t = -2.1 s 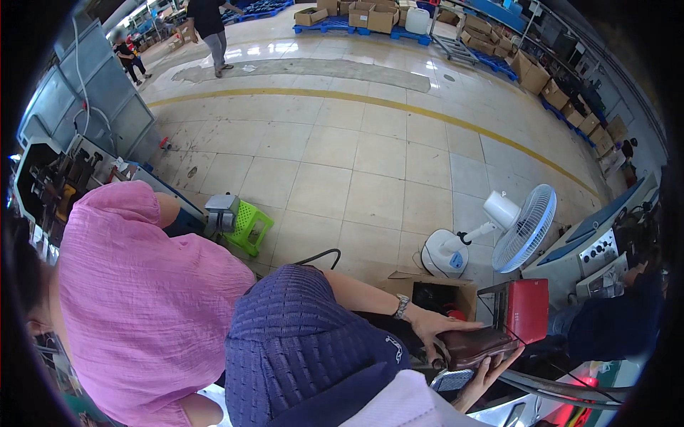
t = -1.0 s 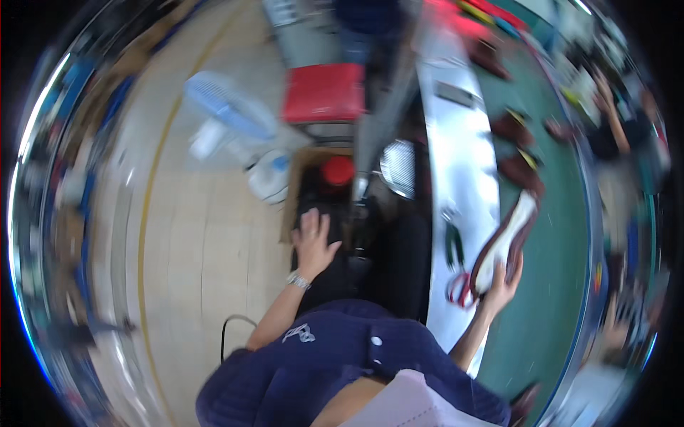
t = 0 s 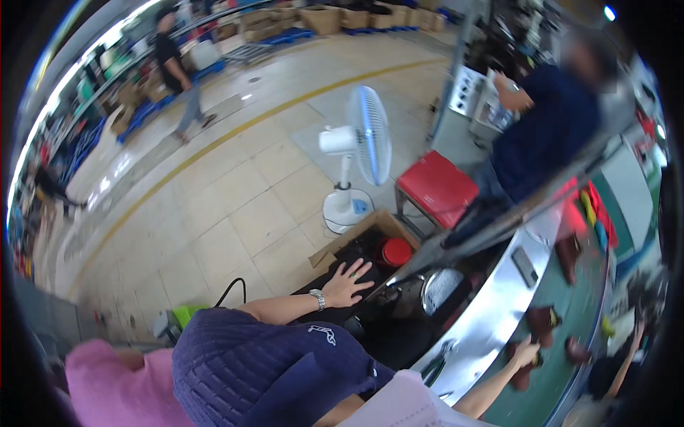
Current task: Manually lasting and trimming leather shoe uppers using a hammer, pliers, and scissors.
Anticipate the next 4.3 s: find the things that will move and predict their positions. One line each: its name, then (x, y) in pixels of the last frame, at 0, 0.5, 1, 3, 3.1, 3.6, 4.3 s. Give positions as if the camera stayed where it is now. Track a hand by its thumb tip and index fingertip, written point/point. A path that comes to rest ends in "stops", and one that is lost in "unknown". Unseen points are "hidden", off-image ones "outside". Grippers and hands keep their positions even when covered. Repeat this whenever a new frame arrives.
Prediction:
brown leather ankle boot: (522, 365) (528, 365) (466, 361) (379, 256) (377, 253) (370, 308) (382, 314)
left hand: (361, 300)/(374, 285) (370, 300)/(382, 287) (395, 369)/(448, 326) (344, 286)/(364, 251) (344, 290)/(364, 248) (364, 321)/(382, 287) (386, 316)/(385, 302)
right hand: (531, 338)/(539, 344) (545, 377)/(537, 379) (523, 356)/(519, 354) (368, 299)/(395, 262) (362, 298)/(391, 262) (407, 304)/(424, 291) (425, 300)/(425, 299)

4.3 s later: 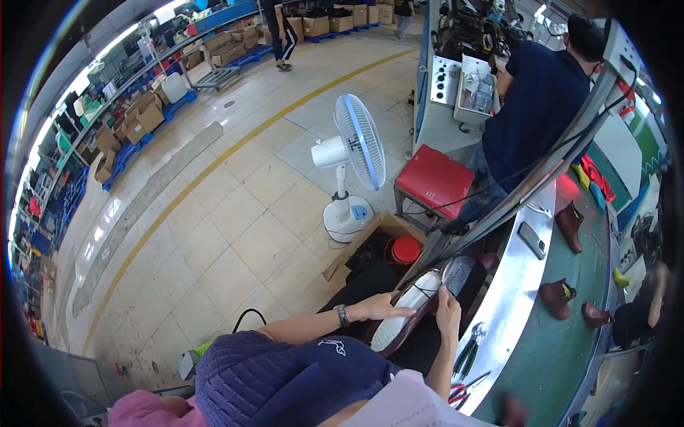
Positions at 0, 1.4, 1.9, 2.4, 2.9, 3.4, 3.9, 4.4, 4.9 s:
green-handled lasting pliers: (469, 350) (471, 342) (443, 301) (440, 303) (449, 308) (451, 287) (464, 291) (481, 347) (479, 346)
left hand: (413, 313)/(407, 300) (430, 277)/(440, 272) (431, 278)/(441, 276) (431, 277)/(441, 275) (440, 273)/(443, 279) (433, 283)/(442, 275) (434, 280)/(440, 278) (439, 278)/(439, 280) (432, 276)/(436, 278)
right hand: (446, 290)/(445, 290) (470, 339)/(474, 336) (438, 305)/(446, 290) (429, 310)/(447, 291) (440, 311)/(453, 291) (445, 295)/(458, 265) (455, 305)/(477, 285) (461, 360)/(484, 354) (435, 405)/(450, 409)

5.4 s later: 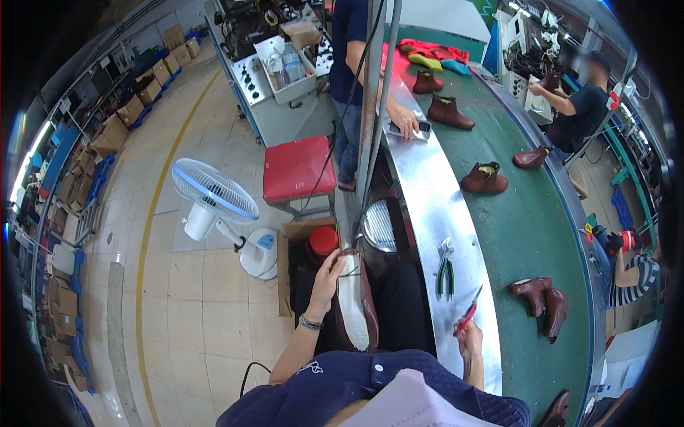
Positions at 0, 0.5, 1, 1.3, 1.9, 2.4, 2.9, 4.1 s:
green-handled lasting pliers: (445, 268) (445, 268) (445, 268) (445, 268) (445, 268) (445, 268) (445, 268) (451, 256)
red-handled scissors: (467, 317) (375, 310) (367, 315) (422, 317) (468, 311) (467, 306) (466, 313) (459, 308)
left hand: (345, 263)/(343, 253) (341, 281)/(338, 274) (337, 282)/(323, 266) (326, 405)/(356, 395) (368, 410)/(392, 398) (402, 391)/(419, 377) (457, 308)/(468, 301) (302, 266)/(285, 249)
right hand: (461, 319)/(463, 318) (401, 313)/(385, 337) (375, 318)/(384, 340) (414, 306)/(419, 320) (455, 313)/(463, 323) (460, 316)/(470, 313) (462, 321)/(473, 314) (442, 262)/(456, 252)

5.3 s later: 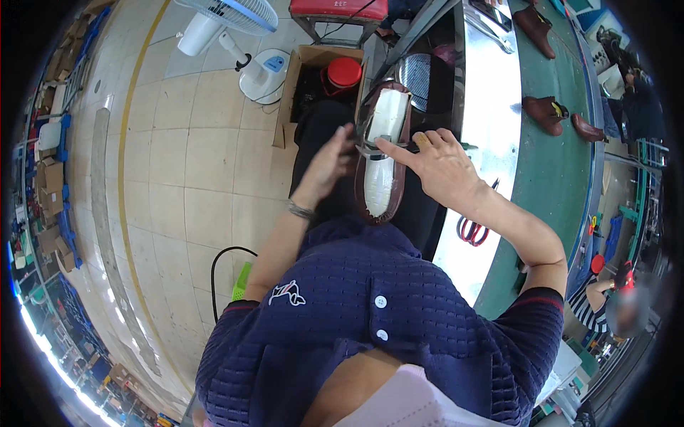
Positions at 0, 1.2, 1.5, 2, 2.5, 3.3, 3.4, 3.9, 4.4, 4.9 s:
brown leather ankle boot: (383, 153) (372, 153) (372, 150) (373, 151) (379, 148) (435, 118) (436, 116) (428, 123) (428, 113) (429, 110)
green-handled lasting pliers: (391, 151) (375, 118) (371, 122) (345, 135) (369, 181) (479, 169) (476, 158) (471, 155) (474, 123) (478, 122)
left hand: (338, 128)/(349, 124) (381, 134)/(383, 114) (377, 144)/(379, 122) (370, 155)/(365, 135) (377, 201)/(381, 186) (447, 105)/(434, 97) (442, 98)/(427, 92) (414, 141)/(429, 107) (419, 135)/(429, 105) (421, 131)/(428, 103)
right hand: (423, 159)/(384, 137) (402, 127)/(377, 96) (403, 138)/(369, 112) (395, 152)/(361, 119) (403, 192)/(354, 179) (465, 169)/(472, 146) (462, 160)/(467, 136) (450, 158)/(457, 132) (462, 132)/(467, 102) (465, 126)/(472, 103)

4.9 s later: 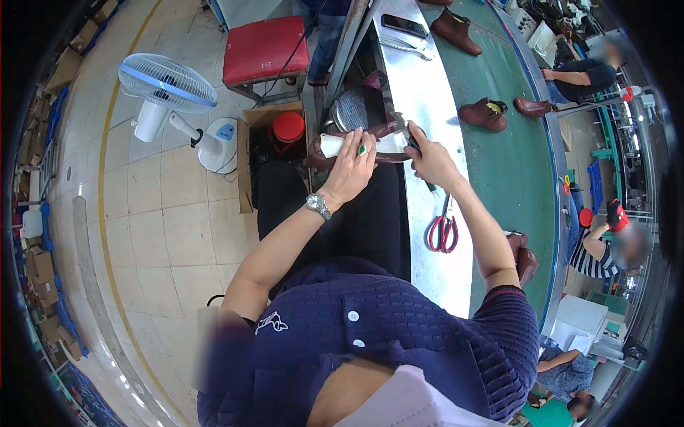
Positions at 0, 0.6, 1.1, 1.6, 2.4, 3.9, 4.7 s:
brown leather ankle boot: (367, 147) (368, 144) (369, 143) (374, 139) (381, 130) (362, 175) (283, 169)
green-handled lasting pliers: (411, 144) (392, 141) (383, 138) (369, 137) (389, 116) (381, 139) (422, 163)
left hand: (371, 164)/(370, 136) (375, 159)/(369, 129) (358, 155)/(359, 132) (348, 160)/(346, 126) (353, 154)/(328, 105) (355, 182)/(340, 154) (300, 224)/(248, 155)
right hand: (409, 147)/(411, 122) (402, 153)/(394, 122) (393, 151)/(384, 113) (381, 147)/(377, 111) (391, 125)/(387, 99) (386, 155)/(385, 117) (422, 177)/(428, 155)

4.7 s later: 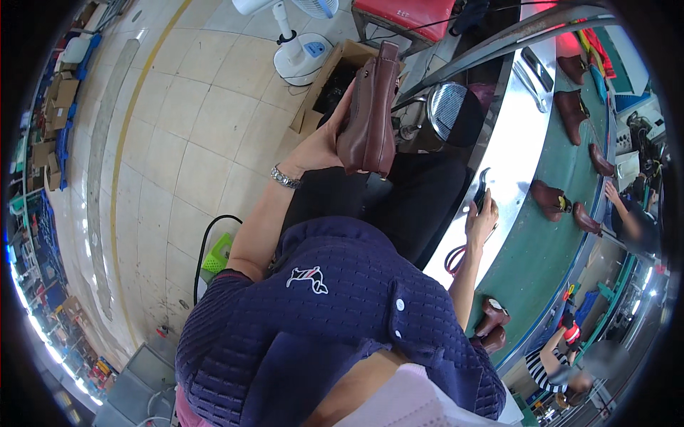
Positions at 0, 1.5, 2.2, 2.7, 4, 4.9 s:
brown leather ankle boot: (370, 115) (394, 124) (390, 122) (440, 156) (522, 290) (522, 290)
brown leather ankle boot: (549, 200) (549, 200) (549, 200) (549, 200) (543, 208) (419, 159)
left hand: (364, 176)/(353, 82) (363, 171)/(368, 84) (359, 168)/(366, 81) (413, 201)/(424, 160) (374, 133)/(377, 108) (404, 201)/(430, 124)
right hand: (473, 203)/(489, 189) (392, 169)/(406, 131) (407, 158)/(404, 133) (412, 229)/(458, 186) (546, 202)/(550, 207) (497, 132)/(485, 154)

